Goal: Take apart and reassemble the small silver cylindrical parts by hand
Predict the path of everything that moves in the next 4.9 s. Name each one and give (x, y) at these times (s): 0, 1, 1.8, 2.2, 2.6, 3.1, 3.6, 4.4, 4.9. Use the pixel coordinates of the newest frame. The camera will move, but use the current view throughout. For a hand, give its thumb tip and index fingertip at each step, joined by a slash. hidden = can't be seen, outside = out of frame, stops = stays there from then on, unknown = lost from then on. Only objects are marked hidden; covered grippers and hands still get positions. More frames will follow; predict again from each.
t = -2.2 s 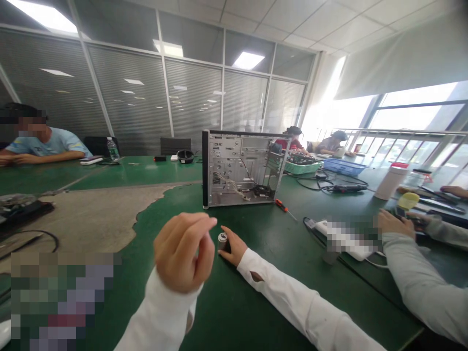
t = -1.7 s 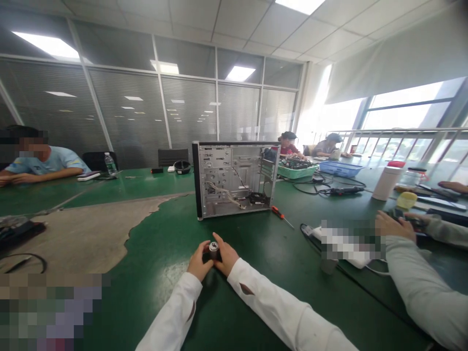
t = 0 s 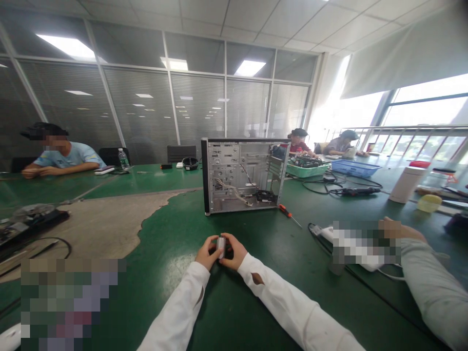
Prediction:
left hand: (222, 250)/(219, 238) (221, 250)/(221, 238) (225, 250)/(225, 237) (223, 248)/(222, 234) (215, 242)/(210, 234) (212, 243)/(210, 235) (214, 247)/(216, 239) (220, 250)/(223, 235) (224, 251)/(222, 234)
right hand: (222, 262)/(222, 236) (231, 234)/(224, 242) (232, 232)/(223, 248) (226, 238)/(222, 246) (233, 234)/(226, 240) (230, 239)/(229, 235) (227, 247)/(228, 236) (224, 247)/(227, 240) (231, 236)/(222, 244)

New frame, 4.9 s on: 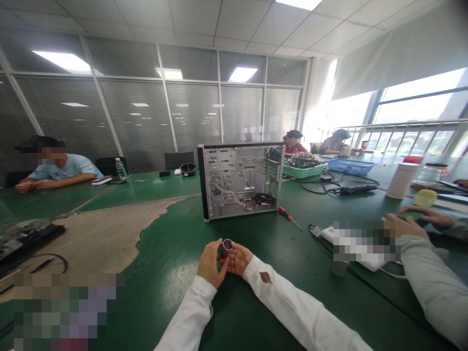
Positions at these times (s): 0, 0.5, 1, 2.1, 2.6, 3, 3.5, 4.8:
small silver cylinder: (226, 248) (228, 245) (226, 247) (223, 252) (217, 255) (222, 257) (222, 255) (216, 251)
left hand: (225, 259)/(222, 241) (223, 259)/(222, 242) (224, 259)/(222, 242) (225, 258)/(222, 245) (223, 255)/(218, 248) (228, 261)/(225, 251) (227, 263)/(225, 248) (214, 263)/(215, 244)
right hand: (231, 243)/(222, 251) (236, 238)/(223, 252) (232, 242)/(224, 250) (228, 269)/(223, 246) (231, 265)/(227, 237) (235, 253)/(230, 241) (227, 253)/(225, 250) (247, 244)/(242, 239)

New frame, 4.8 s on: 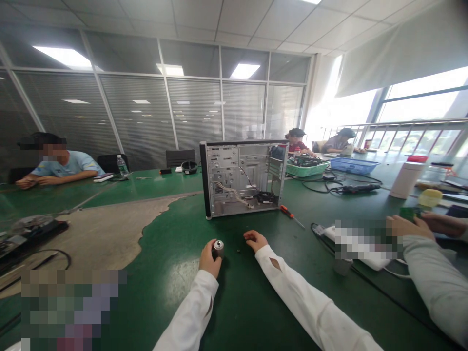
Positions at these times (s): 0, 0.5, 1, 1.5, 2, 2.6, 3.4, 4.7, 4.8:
small silver cylinder: (219, 249) (219, 249) (220, 249) (220, 249) (219, 249) (220, 250) (330, 284) (372, 284) (372, 284)
left hand: (216, 260)/(217, 241) (214, 259)/(216, 242) (214, 260)/(217, 242) (214, 260)/(217, 243) (214, 259)/(217, 242) (212, 259)/(216, 243) (224, 258)/(228, 244) (219, 256)/(223, 245) (219, 256)/(223, 245)
right hand: (249, 242)/(244, 237) (247, 242)/(244, 238) (244, 239)/(244, 239) (245, 240)/(243, 241) (244, 239)/(243, 239) (239, 250)/(236, 237) (328, 290)/(324, 272) (302, 261)/(294, 257) (339, 258)/(335, 250)

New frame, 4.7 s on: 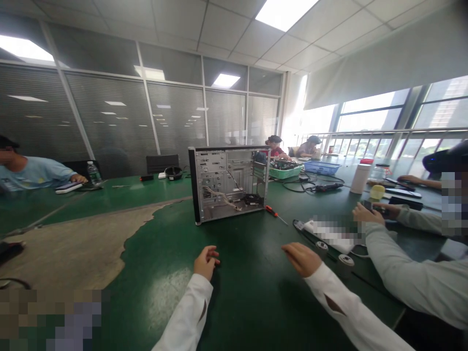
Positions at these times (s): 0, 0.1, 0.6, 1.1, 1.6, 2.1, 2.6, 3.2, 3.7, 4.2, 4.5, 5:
small silver cylinder: (321, 252) (321, 252) (321, 252) (321, 252) (321, 249) (325, 247) (240, 257) (219, 250) stops
right hand: (290, 254)/(283, 251) (319, 247)/(315, 241) (346, 254)/(344, 250) (346, 258)/(345, 255) (322, 253)/(320, 243) (323, 249)/(325, 243) (241, 260)/(238, 250) (231, 264)/(227, 238) (230, 264)/(224, 236) stops

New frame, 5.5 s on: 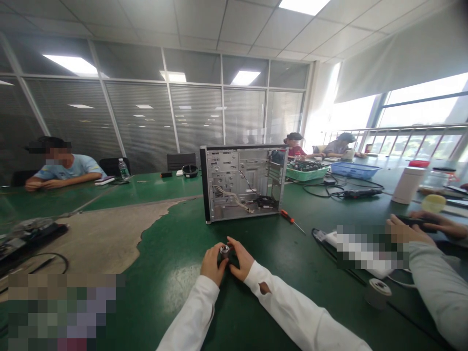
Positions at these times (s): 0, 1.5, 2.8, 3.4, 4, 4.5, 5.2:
small silver cylinder: (224, 253) (223, 255) (231, 248) (235, 243) (236, 243) (231, 248) (227, 252)
left hand: (225, 260)/(225, 247) (219, 248)/(218, 247) (221, 251)/(221, 249) (226, 256)/(226, 248) (233, 264)/(228, 241) (237, 265)/(227, 243) (226, 255)/(225, 250)
right hand: (234, 267)/(229, 239) (229, 266)/(225, 245) (232, 255)/(233, 243) (238, 244)/(239, 241) (240, 239)/(235, 248) (237, 241)/(232, 261) (236, 242)/(227, 268)

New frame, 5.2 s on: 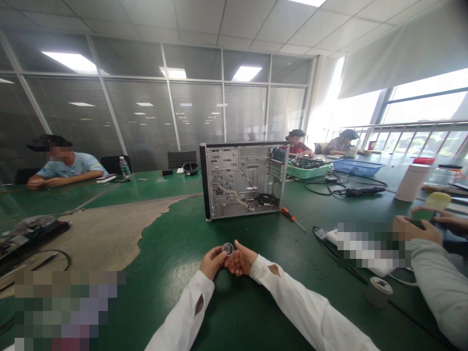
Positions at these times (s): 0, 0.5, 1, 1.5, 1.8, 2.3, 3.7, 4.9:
left hand: (226, 253)/(225, 248) (222, 250)/(223, 248) (224, 251)/(220, 246) (226, 256)/(217, 240) (221, 263)/(224, 241) (226, 266)/(224, 240) (225, 259)/(223, 248) unknown
right hand: (236, 239)/(227, 266) (234, 243)/(228, 259) (231, 251)/(231, 251) (229, 254)/(230, 249) (230, 262)/(229, 247) (230, 262)/(228, 245) (237, 248)/(235, 248) (244, 247)/(240, 242)

